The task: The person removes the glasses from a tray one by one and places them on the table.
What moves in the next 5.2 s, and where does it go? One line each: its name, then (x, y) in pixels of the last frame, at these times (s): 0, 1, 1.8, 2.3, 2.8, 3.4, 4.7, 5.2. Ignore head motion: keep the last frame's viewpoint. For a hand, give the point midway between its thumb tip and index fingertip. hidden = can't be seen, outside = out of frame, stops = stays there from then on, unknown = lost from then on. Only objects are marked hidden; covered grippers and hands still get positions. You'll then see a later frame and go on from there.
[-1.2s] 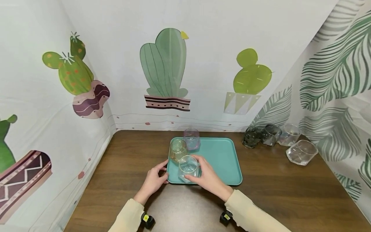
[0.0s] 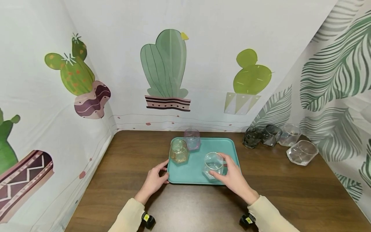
clear faceted glass: (213, 166) (245, 158) (274, 154) (285, 155) stops
right hand: (214, 163) (249, 156) (280, 152) (290, 154) (291, 155) (293, 154) (261, 147) (230, 145)

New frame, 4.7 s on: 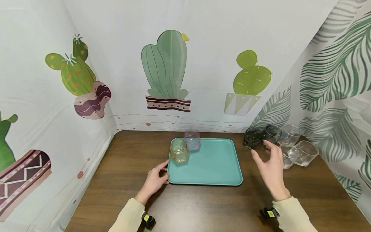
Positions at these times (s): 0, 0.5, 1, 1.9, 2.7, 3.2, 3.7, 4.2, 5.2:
purple faceted glass: (192, 140) (192, 140) (192, 140) (193, 139) (197, 141) (206, 145) (217, 148) (232, 150) (258, 152)
right hand: (261, 147) (230, 145) (210, 142) (195, 137) (196, 138) (206, 141) (218, 144) (235, 147) (261, 150)

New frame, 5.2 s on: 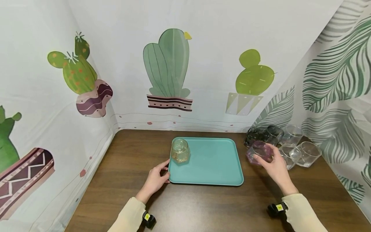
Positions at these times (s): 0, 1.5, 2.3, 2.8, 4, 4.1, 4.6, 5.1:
right hand: (262, 150) (266, 149) (269, 148) (245, 146) (192, 148) (189, 148) (181, 148) (181, 147)

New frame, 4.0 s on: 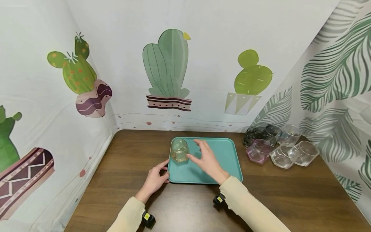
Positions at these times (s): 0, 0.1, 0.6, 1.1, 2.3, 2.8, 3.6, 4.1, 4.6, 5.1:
amber faceted glass: (180, 150) (180, 150) (180, 150) (181, 150) (207, 160) (226, 162) (257, 169) (269, 171) stops
right hand: (191, 148) (188, 148) (181, 147) (180, 147) (208, 156) (228, 160) (262, 168) (274, 168) stops

